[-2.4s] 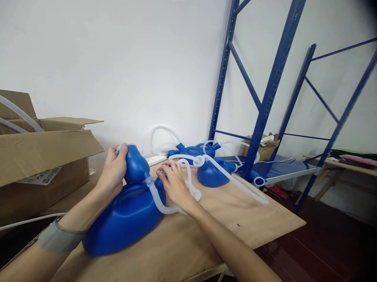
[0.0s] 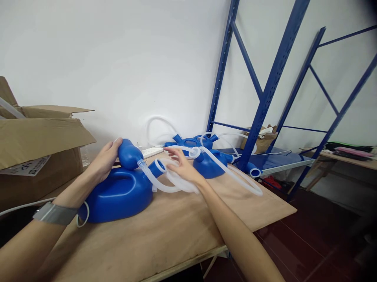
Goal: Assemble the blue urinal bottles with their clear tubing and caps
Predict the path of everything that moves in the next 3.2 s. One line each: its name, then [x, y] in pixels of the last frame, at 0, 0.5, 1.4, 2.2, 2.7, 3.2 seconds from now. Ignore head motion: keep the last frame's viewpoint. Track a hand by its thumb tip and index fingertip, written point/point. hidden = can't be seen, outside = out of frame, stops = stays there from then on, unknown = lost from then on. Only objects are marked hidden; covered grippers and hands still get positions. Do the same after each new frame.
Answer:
clear corrugated tube with cap: [174, 189] [170, 191] [170, 191] [169, 193] [161, 184] [165, 170]
left hand: [123, 137]/[127, 144] [122, 137]/[126, 145] [123, 137]/[126, 144] [123, 136]/[125, 145] [123, 135]/[124, 146] [120, 140]/[117, 138]
right hand: [168, 165]/[162, 152] [154, 173]/[156, 176] [158, 163]/[165, 173] [153, 162]/[163, 170] [150, 188]/[156, 168] [162, 173]/[158, 155]

